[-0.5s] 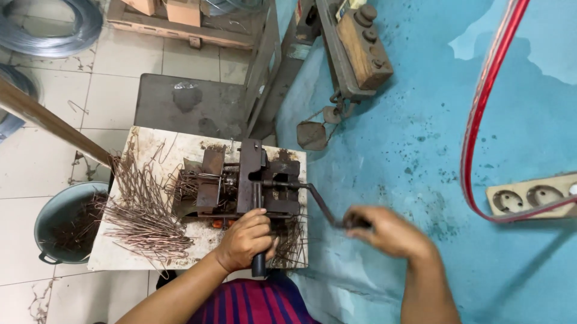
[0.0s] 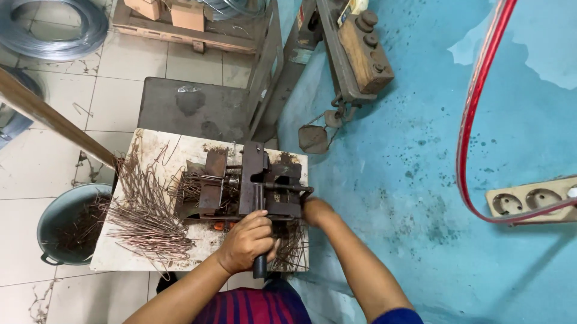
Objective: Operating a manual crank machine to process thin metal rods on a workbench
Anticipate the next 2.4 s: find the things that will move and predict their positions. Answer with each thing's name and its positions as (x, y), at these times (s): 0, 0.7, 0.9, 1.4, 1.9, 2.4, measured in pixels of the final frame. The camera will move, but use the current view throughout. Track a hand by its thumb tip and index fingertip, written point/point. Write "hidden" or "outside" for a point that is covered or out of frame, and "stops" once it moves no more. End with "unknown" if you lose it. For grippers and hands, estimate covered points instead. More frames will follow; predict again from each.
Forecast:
dark metal crank handle: (306, 195) (305, 180) (304, 207) (330, 208) (323, 217) (316, 209)
metal clamp lever with black grip: (260, 231) (258, 229) (258, 230) (262, 234) (268, 124) (257, 84)
left hand: (279, 240)/(264, 247) (280, 240)/(264, 247) (280, 241)/(264, 247) (280, 246)/(271, 246) (292, 124)/(269, 118) (253, 127)/(247, 88)
right hand: (307, 215)/(305, 213) (303, 174)/(301, 173) (299, 234)/(303, 229) (330, 226)/(352, 230) (317, 244)/(325, 246) (306, 226)/(315, 228)

